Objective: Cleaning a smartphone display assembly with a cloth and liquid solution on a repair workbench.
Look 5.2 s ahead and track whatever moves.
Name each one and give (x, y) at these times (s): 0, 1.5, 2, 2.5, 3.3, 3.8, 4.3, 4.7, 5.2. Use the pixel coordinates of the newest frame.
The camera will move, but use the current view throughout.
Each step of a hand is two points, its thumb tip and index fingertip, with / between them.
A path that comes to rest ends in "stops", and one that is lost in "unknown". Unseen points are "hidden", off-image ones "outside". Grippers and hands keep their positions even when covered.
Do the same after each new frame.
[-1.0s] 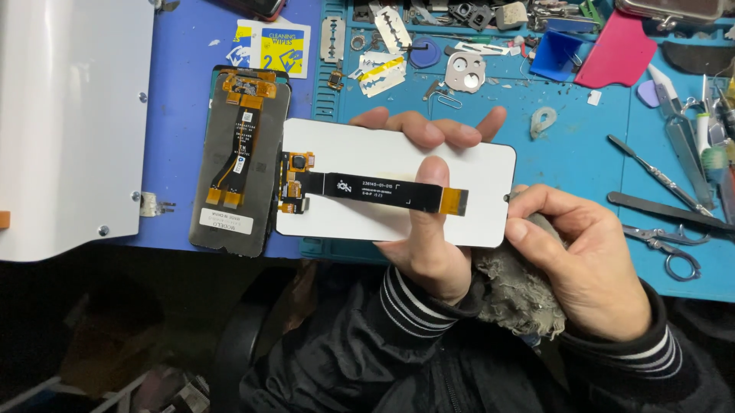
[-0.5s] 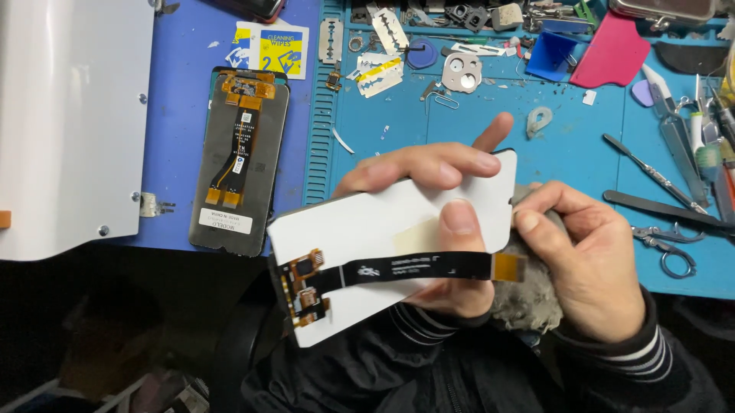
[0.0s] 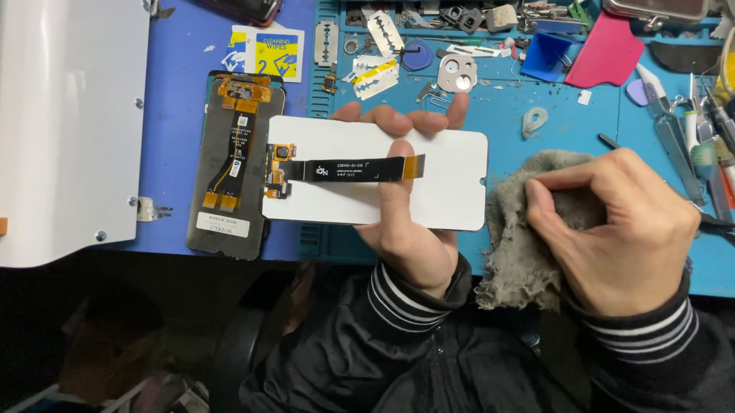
white-backed phone display assembly with flex cable: (376, 173) (400, 165) (398, 165) (394, 169) (375, 169) (389, 172) (546, 277) (488, 263) (405, 206)
frayed grey cleaning cloth: (531, 235) (512, 282) (510, 276) (513, 281) (523, 233) (555, 247) (645, 279) (616, 262) outside
left hand: (402, 154)/(362, 109) (429, 141)/(387, 102) (430, 136)/(386, 102) (430, 147)/(383, 105) (404, 140)/(363, 107) (432, 162)/(375, 100) (502, 295)/(496, 191) (508, 257)/(467, 146) (414, 241)/(362, 161)
right hand: (532, 175)/(546, 186) (506, 226)/(500, 226) (499, 226)/(495, 223) (504, 230)/(500, 227) (512, 181)/(524, 186) (550, 229)/(548, 193) (654, 203)/(629, 218) (641, 189)/(615, 208) (677, 213)/(678, 185)

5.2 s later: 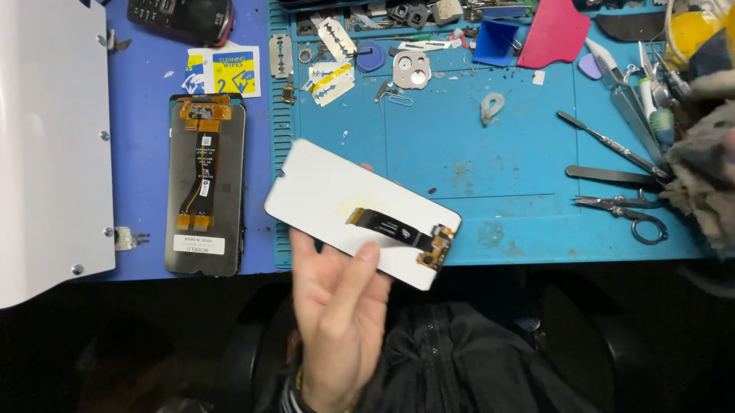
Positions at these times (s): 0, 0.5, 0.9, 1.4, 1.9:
white-backed phone display assembly with flex cable: (363, 215) (359, 255) (380, 237) (423, 232) (465, 209)
frayed grey cleaning cloth: (706, 166) (675, 148) stops
tiny black scrap: (432, 190) (431, 195) (422, 171) (412, 141) (412, 141)
left hand: (370, 249)/(314, 177) (362, 299)/(329, 225) (387, 285)/(357, 205) (384, 329)/(416, 251) (488, 335)/(476, 276)
right hand: (631, 184)/(630, 156) (437, 192)/(439, 184) (451, 155)/(453, 153) (540, 198)/(557, 173) (700, 212)/(678, 200)

